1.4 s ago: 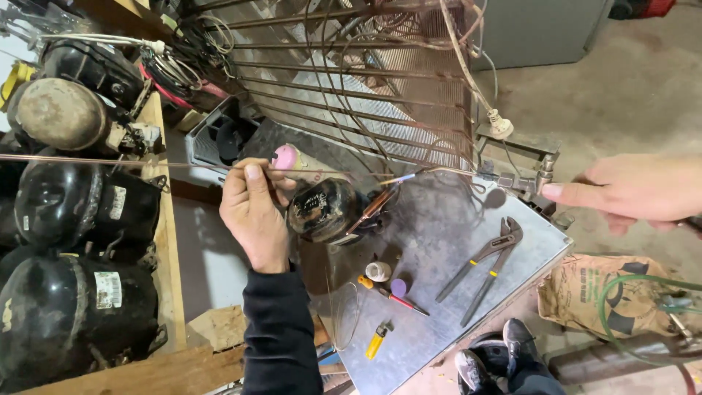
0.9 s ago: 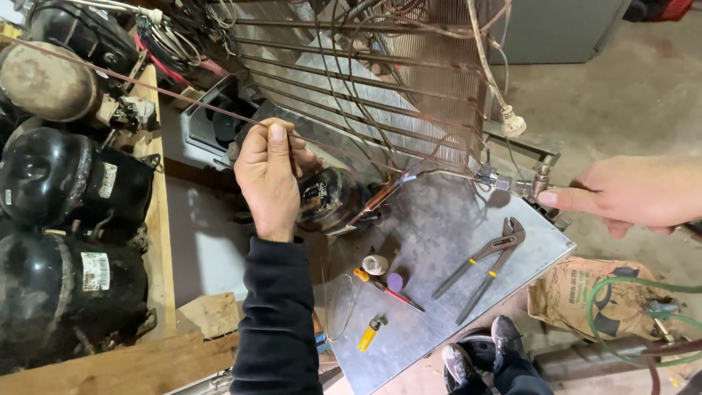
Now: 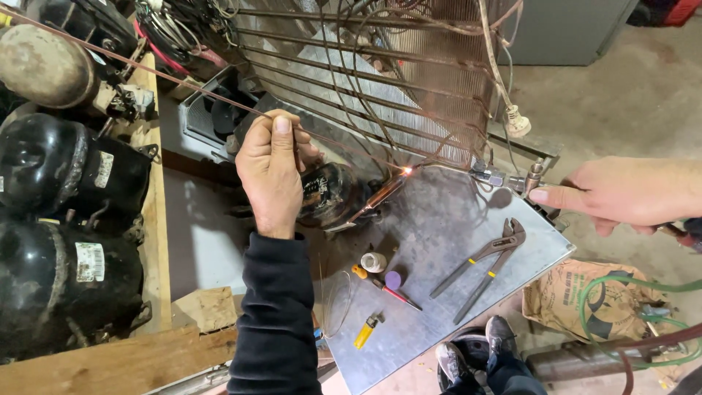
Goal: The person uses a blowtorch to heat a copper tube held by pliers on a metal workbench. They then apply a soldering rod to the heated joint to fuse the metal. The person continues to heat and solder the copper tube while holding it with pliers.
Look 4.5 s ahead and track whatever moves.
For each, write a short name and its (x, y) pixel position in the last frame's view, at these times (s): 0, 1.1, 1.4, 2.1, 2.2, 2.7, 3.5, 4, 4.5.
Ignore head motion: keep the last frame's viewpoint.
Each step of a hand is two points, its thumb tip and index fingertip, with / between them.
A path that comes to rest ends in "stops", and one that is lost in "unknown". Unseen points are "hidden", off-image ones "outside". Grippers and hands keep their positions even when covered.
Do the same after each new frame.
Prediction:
thin copper brazing rod: (200, 89) (208, 88) (212, 90) (213, 87) (214, 88) (210, 90) (218, 263) (240, 245) (232, 229)
metal gas blowtorch: (511, 183) (513, 188) (511, 187) (512, 191) (513, 192) (513, 192) (503, 268) (456, 277) (450, 273)
left hand: (281, 118)/(296, 123) (292, 118)/(307, 122) (293, 119)/(307, 122) (295, 119)/(309, 123) (295, 118)/(308, 123) (288, 119)/(303, 122) (183, 278)/(195, 269) (176, 274)/(182, 268) (110, 259)/(153, 267)
right hand: (534, 193)/(554, 208) (534, 201)/(570, 222) (534, 201)/(576, 220) (535, 206)/(563, 221) (536, 205)/(565, 221) (535, 203)/(572, 225) (505, 308)/(506, 309) (463, 321)/(460, 315) (460, 315)/(458, 308)

